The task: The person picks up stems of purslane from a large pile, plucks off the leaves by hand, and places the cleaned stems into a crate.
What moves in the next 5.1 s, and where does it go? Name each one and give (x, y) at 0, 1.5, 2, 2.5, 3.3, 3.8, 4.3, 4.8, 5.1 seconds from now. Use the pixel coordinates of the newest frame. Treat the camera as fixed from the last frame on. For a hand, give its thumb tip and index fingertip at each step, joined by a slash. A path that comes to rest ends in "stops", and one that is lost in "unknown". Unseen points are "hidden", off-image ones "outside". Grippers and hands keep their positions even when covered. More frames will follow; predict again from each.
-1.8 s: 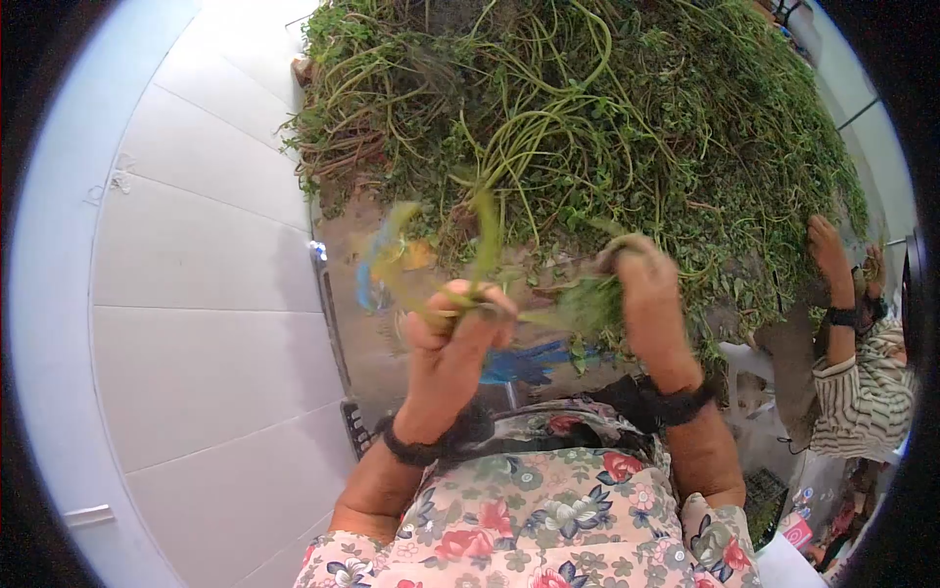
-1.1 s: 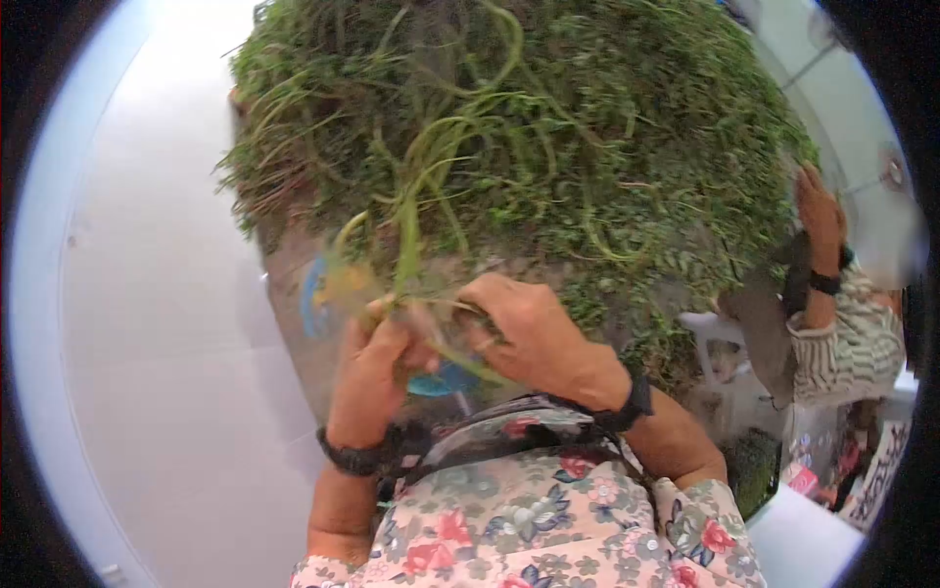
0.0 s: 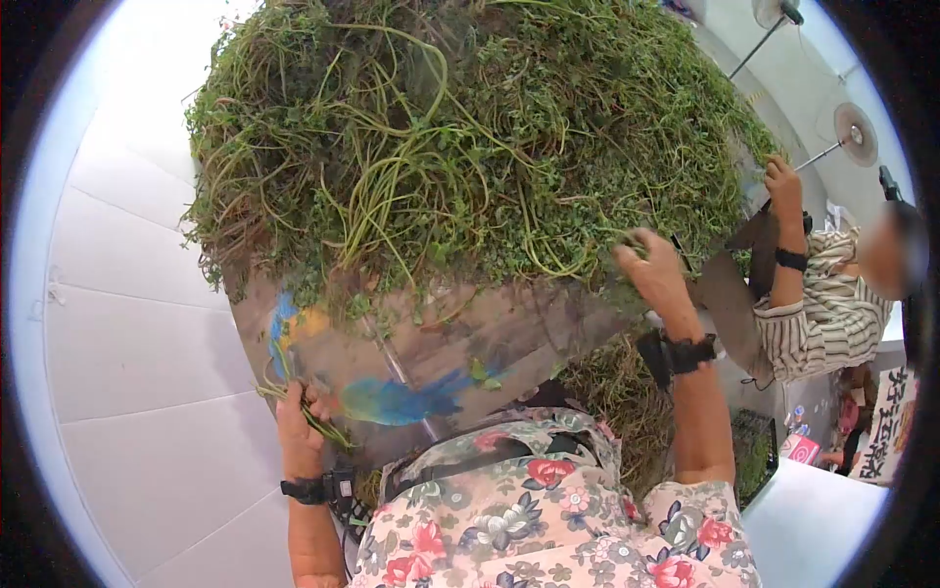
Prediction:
small bunch of stripped purslane stems: (305, 409) (297, 399) (293, 396) (287, 394) (320, 351) (301, 367) (334, 338) (335, 350) (335, 348)
long brownish purslane stem: hidden (508, 257) (510, 254) (478, 273) (448, 335) (454, 315) (382, 342) (371, 312) (353, 303)
left hand: (295, 377)/(300, 385) (302, 379)/(307, 387) (301, 379)/(309, 390) (298, 376)/(312, 381) (337, 346)/(348, 341) (318, 359)/(327, 359) (361, 344)/(369, 338) (365, 357)/(367, 347) (360, 350)/(367, 351)
right hand: (624, 249)/(625, 237) (563, 322)/(555, 294) (505, 287)/(523, 273) (486, 311)/(484, 295) (418, 371)/(410, 350) (487, 323)/(486, 300) (395, 356)/(382, 344) (396, 350)/(380, 327) (385, 344)/(373, 322)

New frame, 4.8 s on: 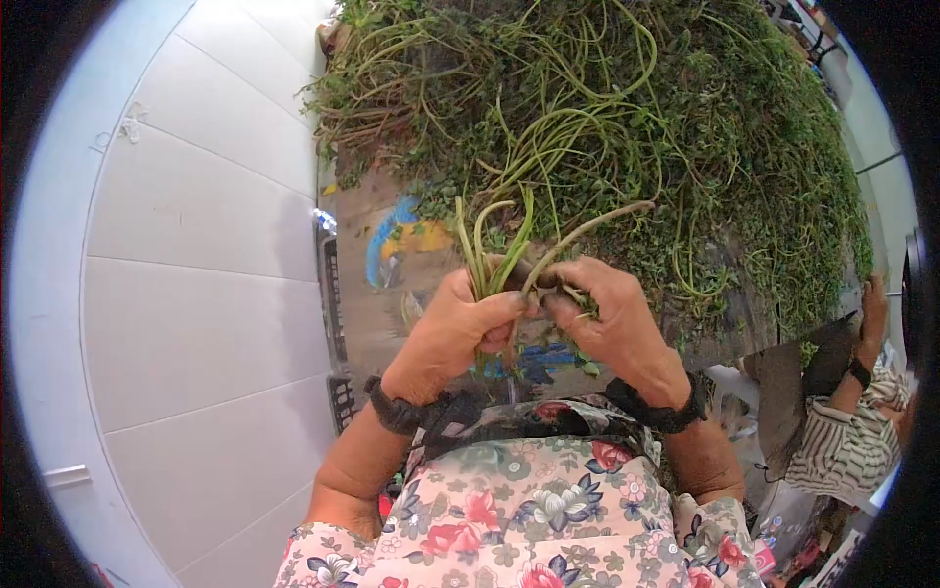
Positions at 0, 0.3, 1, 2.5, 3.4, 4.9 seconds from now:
small bunch of stripped purslane stems: (489, 276) (492, 274) (424, 251) (409, 261) (364, 279) (327, 453)
long brownish purslane stem: (552, 253) (539, 236) (437, 208) (412, 201) hidden hidden
handful of plucked purslane leaves: (582, 301) (569, 294) (575, 310) (540, 334) (696, 318) hidden
left hand: (523, 297)/(525, 286) (525, 288)/(523, 291) (440, 240)/(451, 241) (425, 246)/(440, 246) (371, 263)/(383, 266) (300, 449)/(291, 449)
right hand: (555, 302)/(550, 272) (549, 292)/(548, 264) (548, 324)/(547, 290) (532, 340)/(529, 317) (696, 296)/(692, 278) (582, 268)/(601, 244)

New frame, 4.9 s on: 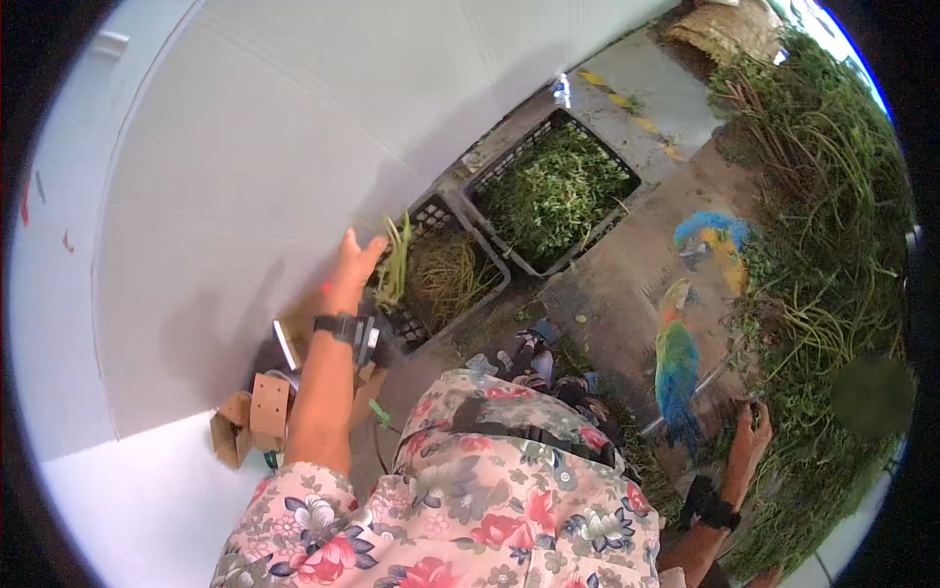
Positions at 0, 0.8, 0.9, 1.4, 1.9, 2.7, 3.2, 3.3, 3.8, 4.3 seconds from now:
handful of plucked purslane leaves: hidden (759, 445) (756, 416) (740, 366) (590, 127) hidden hidden hidden hidden hidden
bunch of long green purslane stems: (815, 331) (815, 331) (815, 331) (815, 331) (815, 331) (808, 327) (789, 325) (774, 340) (774, 392) (774, 411)
left hand: (375, 235)/(363, 223) (762, 383)/(769, 372) (769, 387)/(768, 392) (761, 328)/(759, 340) (602, 103)/(602, 112) (781, 335)/(783, 319) (763, 353)/(762, 355) (739, 373)/(741, 362) (768, 357)/(774, 318) (763, 423)/(760, 424)
right hand: (749, 406)/(759, 402) (785, 419)/(785, 409) (781, 404)/(787, 392) (752, 405)/(804, 374) (736, 456)/(746, 449) (739, 460)/(752, 453) (738, 458)/(748, 450) (738, 452)/(742, 442) (761, 438)/(756, 425) (771, 466)/(765, 451)

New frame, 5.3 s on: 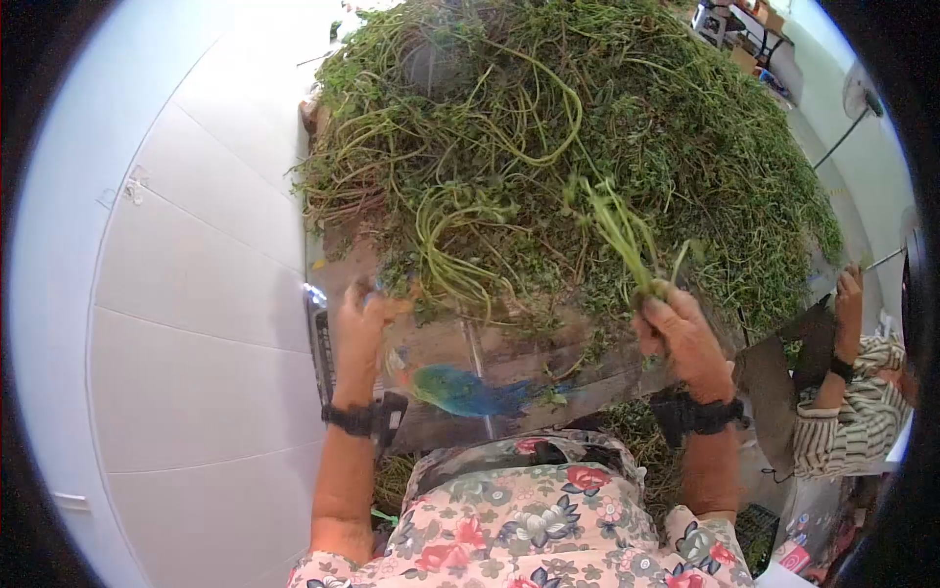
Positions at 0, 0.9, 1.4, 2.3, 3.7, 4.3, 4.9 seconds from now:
bunch of long green purslane stems: (632, 250) (508, 285) (530, 288) (494, 295) (502, 301) (522, 284) (529, 287)
left hand: (382, 289)/(385, 280) (503, 365)/(519, 367) (494, 364)/(502, 371) (473, 329)/(484, 326) (484, 349)/(493, 339) (502, 339)/(513, 345) (494, 347)/(507, 350)
right hand: (649, 301)/(635, 303) (498, 311)/(484, 317) (514, 301)/(495, 314) (504, 318)/(493, 318) (509, 317)/(497, 325) (549, 281)/(541, 310) (517, 288)/(505, 298)

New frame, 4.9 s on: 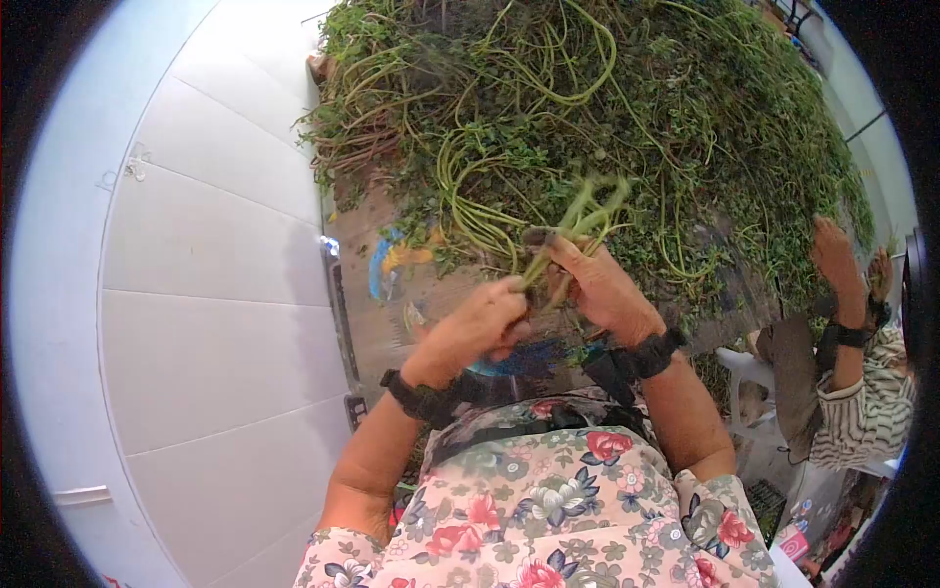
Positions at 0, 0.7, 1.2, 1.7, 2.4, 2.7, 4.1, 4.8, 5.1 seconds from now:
bunch of long green purslane stems: (566, 238) (567, 238) (555, 260) (574, 230) (680, 271) (598, 298) (567, 306) (560, 323) (549, 326)
short purslane root ends: hidden hidden hidden (526, 297) (590, 356) hidden (577, 363) stops
small clump of plucked purslane leaves: hidden hidden hidden hidden hidden hidden hidden (607, 284) (591, 321)
left hand: (524, 305)/(537, 308) (519, 309)/(533, 313) (528, 348)/(532, 345) (510, 289)/(521, 299) (590, 351)/(606, 322) (610, 338)/(626, 345) (557, 338)/(556, 326) (524, 345)/(524, 338) (516, 350)/(520, 340)
right hand: (550, 238)/(536, 248) (538, 259)/(520, 270) (524, 290)/(523, 316) (571, 221)/(557, 267) (645, 285)/(623, 305) (558, 369)/(556, 374) (600, 300)/(597, 287) (592, 298)/(578, 282) (588, 329)/(588, 309)

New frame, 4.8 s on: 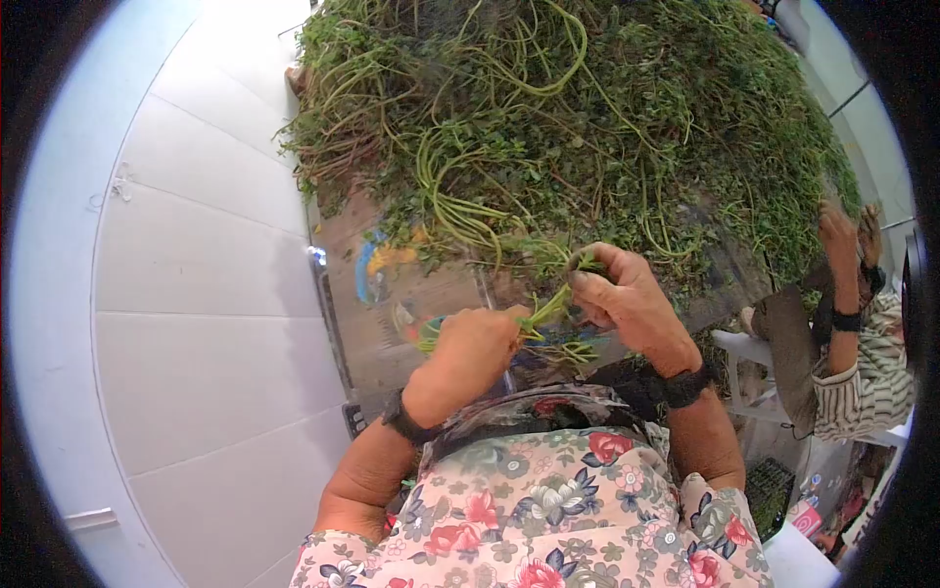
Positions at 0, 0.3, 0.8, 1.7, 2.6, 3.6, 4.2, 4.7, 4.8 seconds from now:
bunch of long green purslane stems: (546, 309) (536, 313) (530, 304) (501, 318) (469, 310) (504, 337) (464, 304) (506, 315) (503, 315)
small clump of plucked purslane leaves: (590, 266) (578, 305) (596, 272) (654, 245) (569, 298) (593, 259) (562, 301) (667, 233) (673, 245)
left hand: (512, 335)/(512, 328) (505, 340)/(509, 330) (522, 332)/(516, 325) (488, 348)/(487, 352) (462, 338)/(460, 375) (496, 364)/(493, 390) (441, 325)/(456, 335) (481, 338)/(491, 354) (478, 340)/(485, 353)
right hand: (576, 280)/(561, 266) (576, 314)/(575, 294) (596, 274)/(580, 269) (646, 245)/(638, 236) (532, 302)/(512, 305) (579, 272)/(563, 252) (573, 310)/(566, 299) (666, 207)/(653, 208) (659, 219)/(648, 219)

